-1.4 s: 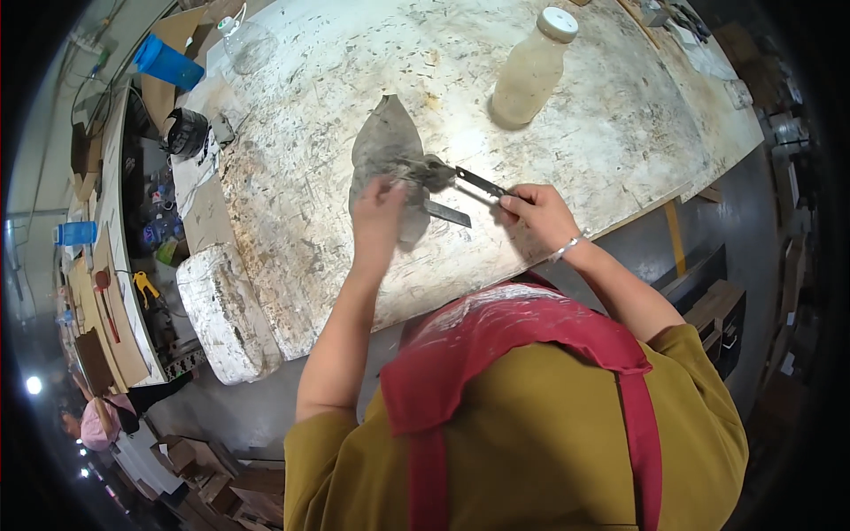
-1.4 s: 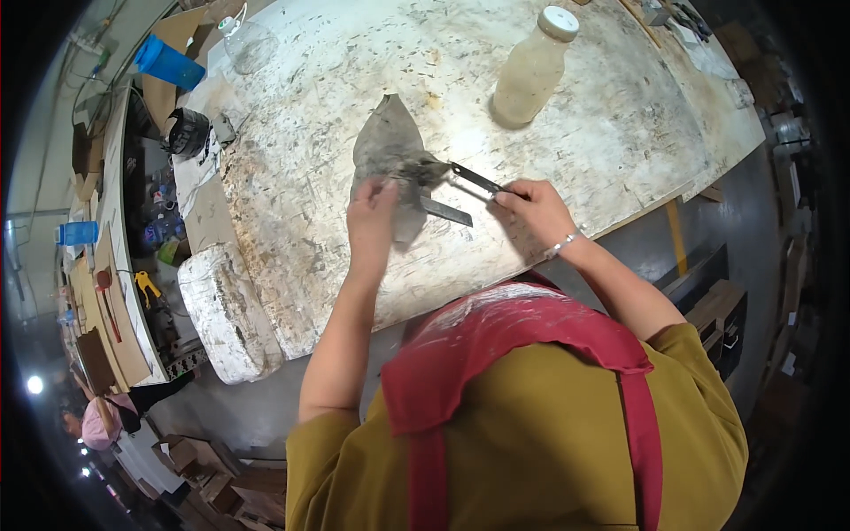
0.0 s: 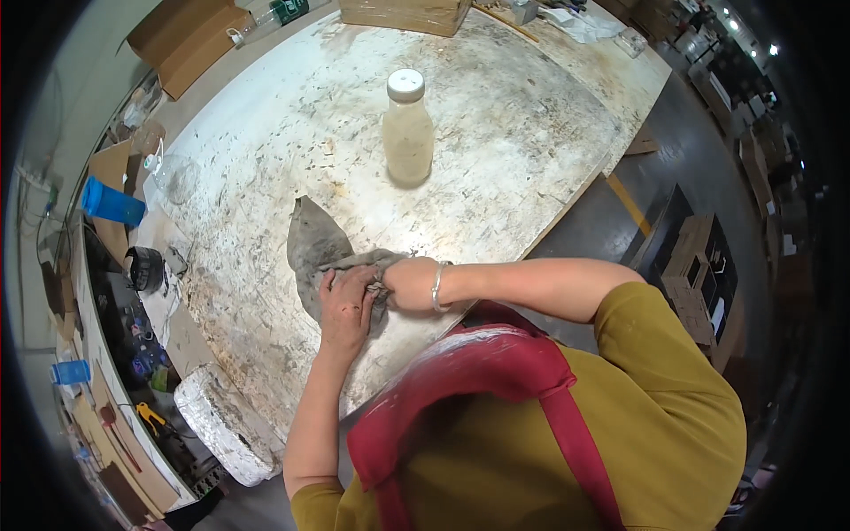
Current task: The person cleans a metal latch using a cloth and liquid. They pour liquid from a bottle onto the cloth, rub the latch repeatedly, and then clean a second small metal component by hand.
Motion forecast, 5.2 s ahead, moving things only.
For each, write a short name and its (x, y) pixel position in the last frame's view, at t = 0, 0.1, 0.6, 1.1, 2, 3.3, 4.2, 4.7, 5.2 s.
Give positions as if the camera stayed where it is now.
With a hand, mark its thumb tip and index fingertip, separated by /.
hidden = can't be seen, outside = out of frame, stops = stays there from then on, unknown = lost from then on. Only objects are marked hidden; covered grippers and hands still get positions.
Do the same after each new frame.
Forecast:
dirty grey rag: (329, 259) (330, 262) (333, 256) (334, 259) (243, 269) (435, 251) (310, 301) (318, 305) (318, 305)
dark narrow metal strips: hidden hidden (415, 263) (500, 211) (506, 75) (484, 56) stops
small rectangular metal plate: (175, 262) (175, 262) (175, 262) (175, 262) (175, 262) (175, 262) (175, 262) (175, 262) (180, 244)
left hand: (370, 292)/(369, 278) (370, 293)/(370, 277) (364, 272)/(363, 257) (360, 272)/(331, 245) (272, 266)/(254, 263) (461, 269)/(436, 260) (342, 313)/(305, 294) (211, 435)/(202, 425) (179, 387)/(176, 379)
right hand: (399, 297)/(404, 292) (399, 297)/(404, 291) (420, 276)/(429, 275) (510, 230)/(518, 235) (504, 76)/(512, 83) (471, 137)/(455, 127) (364, 237)/(351, 224) (188, 259)/(193, 240) (189, 241)/(195, 232)

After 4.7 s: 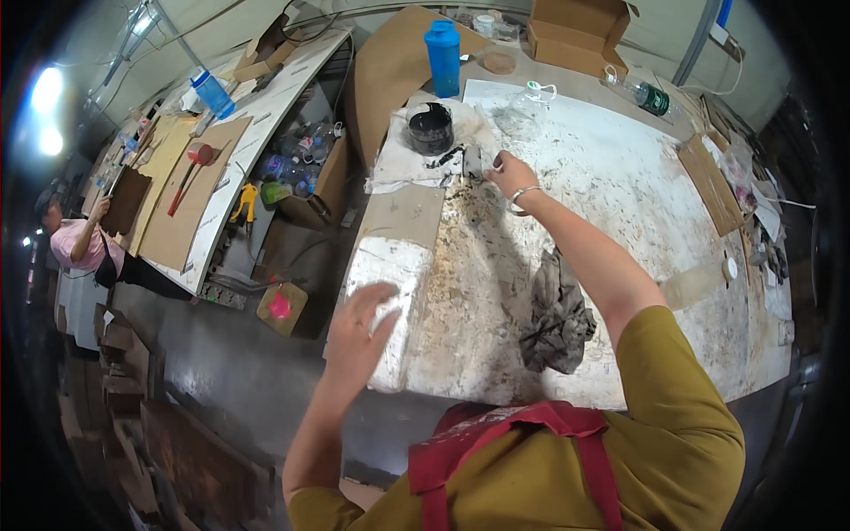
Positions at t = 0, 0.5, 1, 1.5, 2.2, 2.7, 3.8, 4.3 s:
small rectangular metal plate: (474, 162) (479, 155) (491, 154) (487, 159) (506, 166) (504, 169) (455, 256) (455, 256)
left hand: (401, 313)/(400, 296) (411, 245)/(412, 236) (449, 170)/(447, 166) (464, 165)/(458, 163) (425, 230)/(421, 236) (425, 207)/(423, 209) (363, 192)/(358, 190) (370, 185)/(367, 183)
right hand: (485, 175)/(498, 168) (485, 162)/(492, 162) (505, 160)/(495, 168) (505, 163)/(489, 175) (522, 170)/(508, 185) (522, 174)/(511, 179) (499, 180)/(509, 174) (471, 163)/(471, 155)

